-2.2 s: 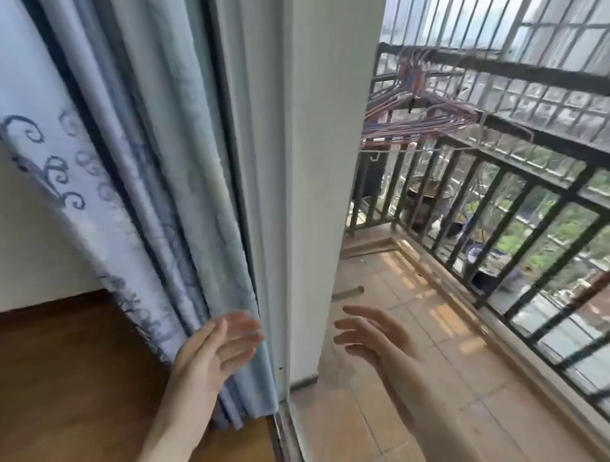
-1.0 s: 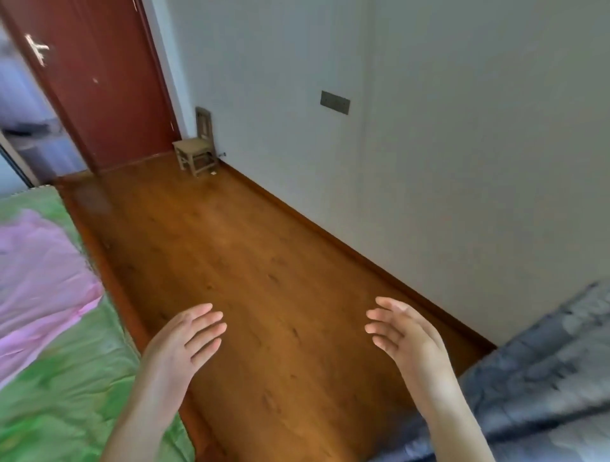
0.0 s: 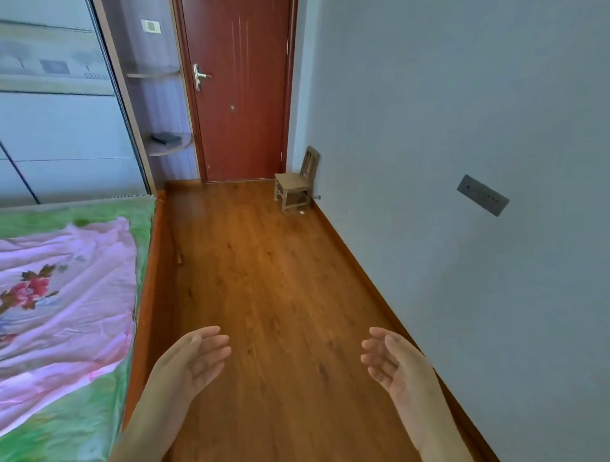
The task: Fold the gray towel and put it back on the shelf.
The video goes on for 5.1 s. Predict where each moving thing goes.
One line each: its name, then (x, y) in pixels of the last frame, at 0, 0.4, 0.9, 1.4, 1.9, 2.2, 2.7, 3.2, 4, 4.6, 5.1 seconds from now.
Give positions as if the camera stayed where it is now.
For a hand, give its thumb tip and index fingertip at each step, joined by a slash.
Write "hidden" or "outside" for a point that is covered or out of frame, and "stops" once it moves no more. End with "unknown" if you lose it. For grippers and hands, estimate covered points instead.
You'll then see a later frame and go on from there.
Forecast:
left hand: (200, 332)/(220, 329) (234, 259)/(248, 257) (284, 189)/(287, 191) (262, 161)/(263, 166) (239, 119)/(244, 120) (225, 105)/(230, 105) (203, 91)/(207, 89) (178, 84)/(182, 83) (171, 102)/(173, 102) (166, 130)/(167, 126) (170, 143)/(166, 140)
right hand: (382, 336)/(367, 334) (351, 251)/(340, 251) (363, 173)/(356, 174) (326, 150)/(320, 151) (290, 120)/(285, 120) (272, 103)/(268, 104) (245, 89)/(241, 88) (215, 82)/(211, 83) (194, 96)/(192, 97) (186, 118)/(184, 119) (180, 140)/(176, 136)

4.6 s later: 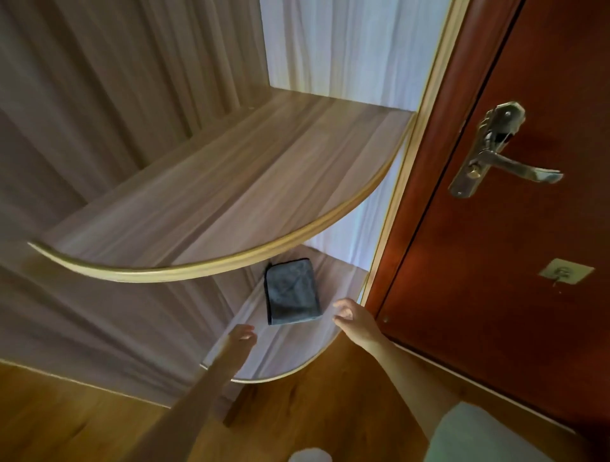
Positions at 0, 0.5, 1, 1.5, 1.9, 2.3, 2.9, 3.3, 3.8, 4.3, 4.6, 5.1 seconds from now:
gray towel with green underside: (292, 291) (291, 292) (292, 309) (315, 360) (394, 351) outside hidden hidden hidden hidden hidden hidden
left hand: (247, 343)/(253, 334) (279, 321)/(279, 302) (273, 333)/(280, 330) (292, 336)/(298, 329) (374, 314)/(370, 312) (534, 384)/(540, 382) unknown
right hand: (333, 316)/(332, 306) (311, 321)/(307, 301) (312, 331)/(307, 326) (339, 334)/(335, 329) (446, 347)/(435, 339) outside unknown

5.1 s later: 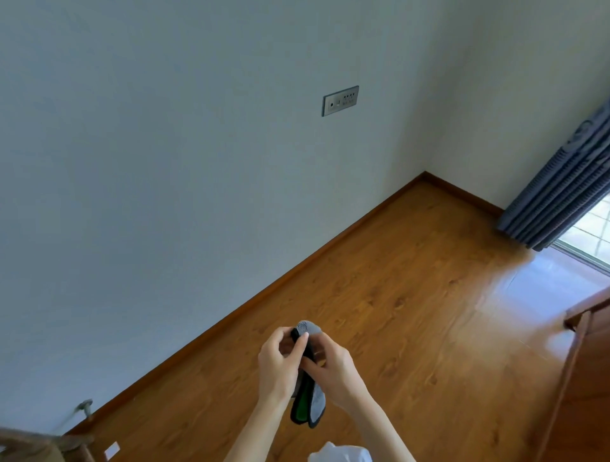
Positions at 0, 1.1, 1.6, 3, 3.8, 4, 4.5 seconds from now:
gray towel with green underside: (308, 381) (304, 315) (285, 333) (280, 342) (282, 349) stops
left hand: (304, 331)/(298, 327) (293, 305)/(292, 298) (273, 330)/(275, 324) (256, 383)/(260, 376) (287, 367)/(270, 359) (288, 368)/(272, 358) (281, 366)/(271, 361)
right hand: (299, 353)/(300, 341) (303, 304)/(299, 306) (284, 315)/(283, 317) (301, 349)/(297, 346) (295, 356)/(294, 345) (294, 357)/(294, 347) (293, 357)/(289, 347)

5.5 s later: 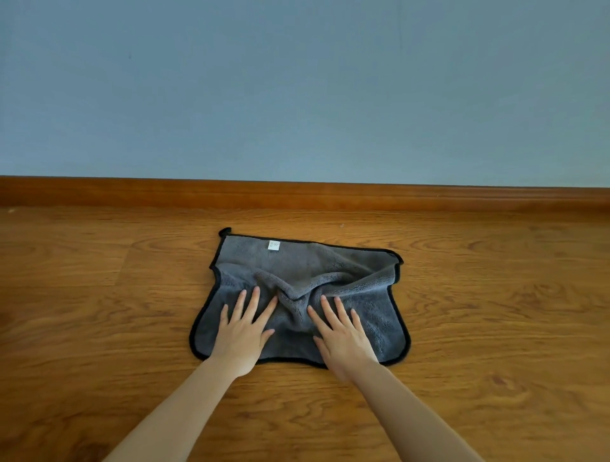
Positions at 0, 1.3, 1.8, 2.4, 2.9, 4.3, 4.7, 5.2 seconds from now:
gray towel with green underside: (301, 297) (265, 389) (227, 312) (311, 250) (458, 305) (187, 354) (262, 345) (351, 358)
left hand: (275, 324)/(272, 291) (231, 405)/(225, 395) (203, 328)/(183, 293) (286, 263)/(285, 239) (422, 332)/(436, 303) (157, 409)/(122, 365) (244, 385)/(222, 344) (322, 391)/(315, 348)
right hand: (310, 330)/(309, 299) (273, 451)/(277, 412) (234, 343)/(231, 304) (327, 262)/(324, 240) (482, 331)/(479, 302) (221, 397)/(208, 360) (312, 379)/(305, 344) (432, 444)/(399, 381)

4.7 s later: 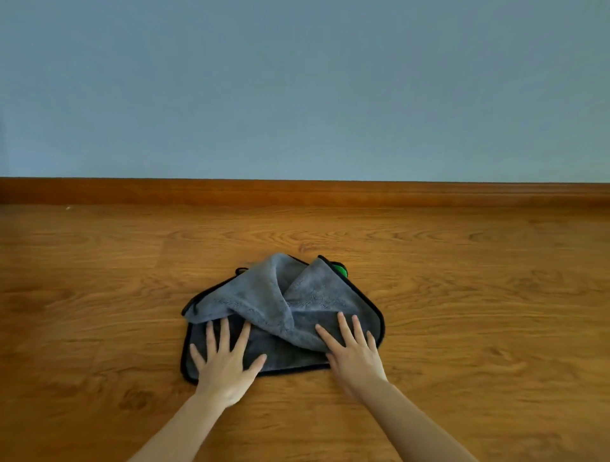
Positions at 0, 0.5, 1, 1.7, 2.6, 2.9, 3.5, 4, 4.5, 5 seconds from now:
gray towel with green underside: (281, 317) (360, 329) (309, 389) (274, 319) (256, 234) (257, 246) (294, 329) (479, 398) (500, 408) (486, 315)
left hand: (266, 350)/(246, 317) (334, 358)/(328, 321) (263, 459)/(280, 416) (242, 365)/(241, 319) (241, 265)/(233, 234) (238, 286)/(235, 254) (270, 406)/(269, 358) outside/(459, 431) (454, 449)/(443, 420) (473, 360)/(461, 312)
right hand: (325, 346)/(319, 317) (434, 404)/(403, 349) outside/(339, 460) (267, 352)/(261, 324) (249, 255)/(248, 236) (256, 280)/(255, 258) (340, 384)/(333, 344) outside/(545, 440) outside (516, 367)/(521, 332)

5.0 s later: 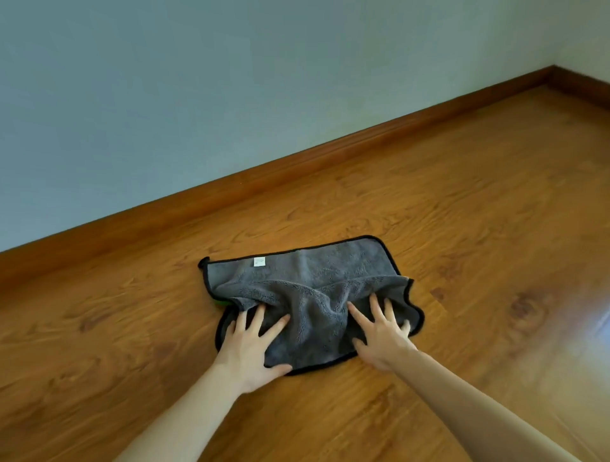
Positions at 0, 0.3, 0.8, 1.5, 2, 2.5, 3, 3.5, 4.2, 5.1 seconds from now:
gray towel with green underside: (311, 300) (305, 253) (302, 220) (304, 266) (283, 344) (275, 387) (275, 392) (329, 352) (508, 294) (397, 346)
left hand: (300, 365)/(290, 308) (297, 302)/(287, 258) (300, 262)/(287, 227) (283, 328)/(272, 284) (234, 428)/(242, 375) outside/(238, 423) (236, 433)/(225, 402) (333, 379)/(309, 369) (516, 331)/(507, 296) (394, 402)/(375, 342)
right hand: (351, 335)/(348, 296) (342, 285)/(338, 253) (335, 249)/(332, 222) (336, 322)/(333, 289) (326, 423)/(322, 377) (359, 424)/(366, 388) (320, 407)/(310, 357) (368, 389)/(351, 341) (535, 315)/(534, 277) (432, 403)/(401, 361)

